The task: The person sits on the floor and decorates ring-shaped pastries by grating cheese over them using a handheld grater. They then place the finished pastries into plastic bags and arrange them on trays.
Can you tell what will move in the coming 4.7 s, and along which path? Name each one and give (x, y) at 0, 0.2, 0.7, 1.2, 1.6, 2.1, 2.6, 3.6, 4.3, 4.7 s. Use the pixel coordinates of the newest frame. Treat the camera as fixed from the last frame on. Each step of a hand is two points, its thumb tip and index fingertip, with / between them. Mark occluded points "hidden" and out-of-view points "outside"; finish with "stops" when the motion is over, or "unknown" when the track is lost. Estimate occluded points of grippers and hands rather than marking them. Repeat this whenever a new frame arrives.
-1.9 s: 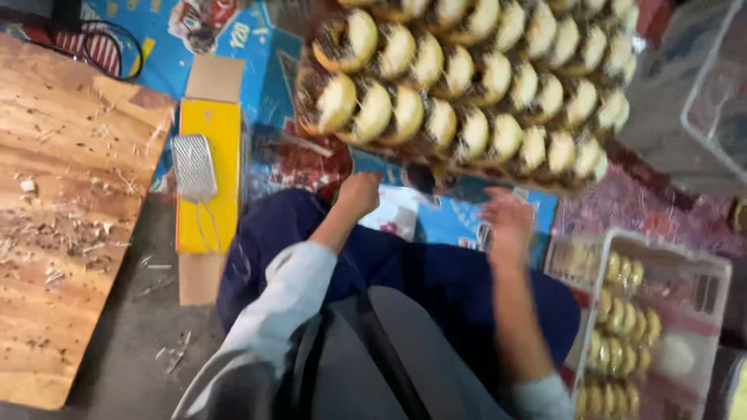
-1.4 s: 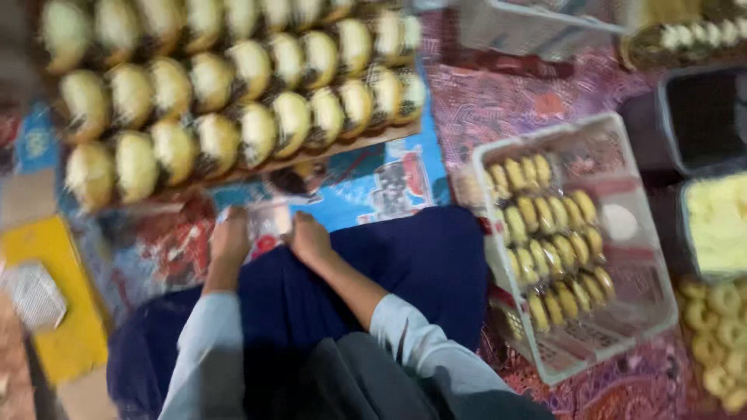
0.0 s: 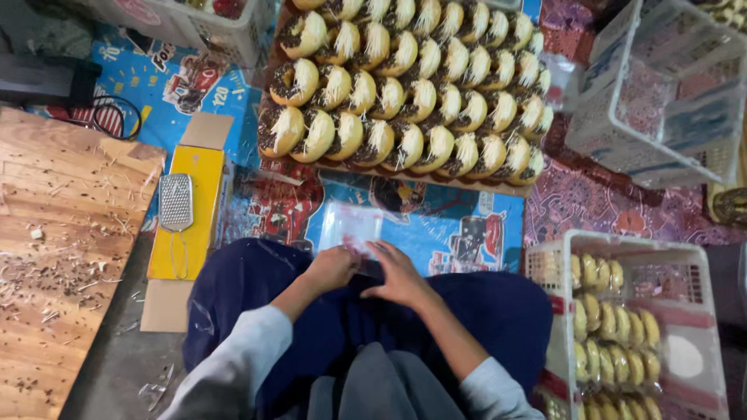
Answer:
ring pastry with chocolate sprinkles and cheese: (280, 131) (280, 131) (280, 131) (280, 131) (275, 134) (247, 190) (232, 255) (247, 314) (237, 318) (250, 318)
clear plastic bag with red logo: (360, 251) (351, 248) (309, 205) (267, 202) (240, 196) (263, 186) (244, 247) (259, 299) (250, 299) (259, 305)
left hand: (356, 266)/(355, 265) (339, 237)/(338, 230) (294, 212)/(296, 206) (238, 190)/(238, 184) (186, 195)/(203, 181) (261, 207)/(263, 183) (273, 280)/(263, 266) (220, 302)/(236, 296) (229, 290)/(242, 281) (251, 297)/(254, 284)
right hand: (367, 287)/(372, 258) (358, 248)/(356, 244) (333, 228)/(331, 220) (288, 217)/(278, 199) (290, 163)/(308, 110) (274, 212)/(289, 160) (271, 257)/(265, 228) (332, 272)/(332, 267) (253, 292)/(242, 286) (251, 267)/(236, 257)

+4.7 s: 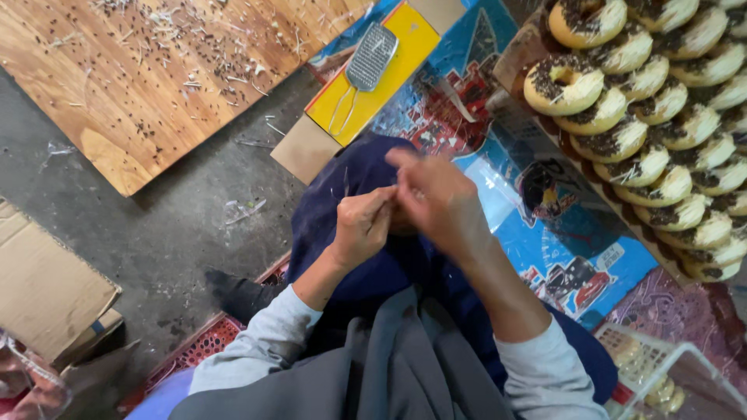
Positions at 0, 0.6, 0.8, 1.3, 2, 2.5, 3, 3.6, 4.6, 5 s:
ring pastry with chocolate sprinkles and cheese: (402, 219) (416, 211) (427, 190) (421, 191) (512, 229) (531, 257) stops
ring pastry with chocolate sprinkles and cheese: (563, 84) (563, 84) (563, 84) (563, 84) (563, 84) (563, 84) (563, 84) (553, 87) (500, 137) (395, 221)
clear plastic bag with red logo: (398, 210) (415, 206) (430, 182) (423, 188) (510, 228) (531, 255) stops
clear plastic bag with red logo: (493, 192) (493, 192) (493, 192) (493, 192) (493, 192) (496, 207) (541, 200) (472, 108) (507, 133) (405, 210)
left hand: (387, 195)/(398, 186) (379, 196)/(391, 187) (405, 201)/(403, 183) (357, 193)/(361, 200) (467, 209)/(469, 199) (473, 204)/(483, 190) (490, 191)/(501, 189) (430, 74)/(439, 74) (480, 222)/(491, 193) (375, 184)/(382, 183)
right hand: (418, 171)/(417, 152) (444, 162)/(453, 131) (426, 217)/(439, 178) (442, 193)/(431, 202) (515, 228)/(496, 223) (483, 196)/(488, 190) (503, 205)/(517, 180) (521, 113)/(590, 74) (466, 167)/(510, 122) (409, 207)/(405, 199)

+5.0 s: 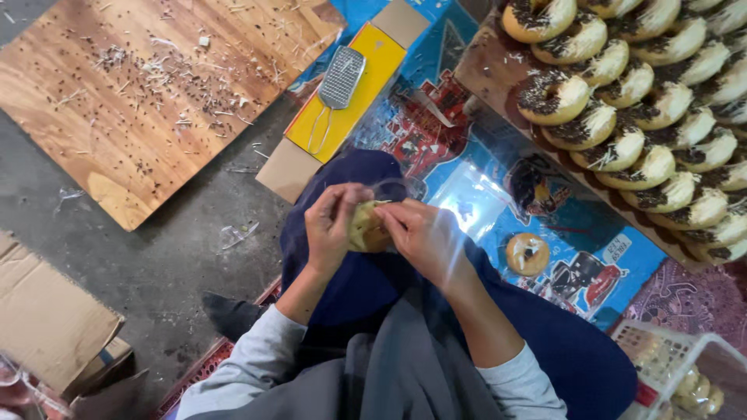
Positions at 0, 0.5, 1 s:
ring pastry with chocolate sprinkles and cheese: (369, 226) (386, 232) (392, 244)
clear plastic bag with red logo: (373, 213) (385, 223) (392, 235)
left hand: (354, 195)/(361, 193) (365, 209)/(374, 202) (372, 215)/(385, 206)
right hand: (386, 212)/(382, 205) (413, 189)/(408, 167) (400, 226)/(394, 200)

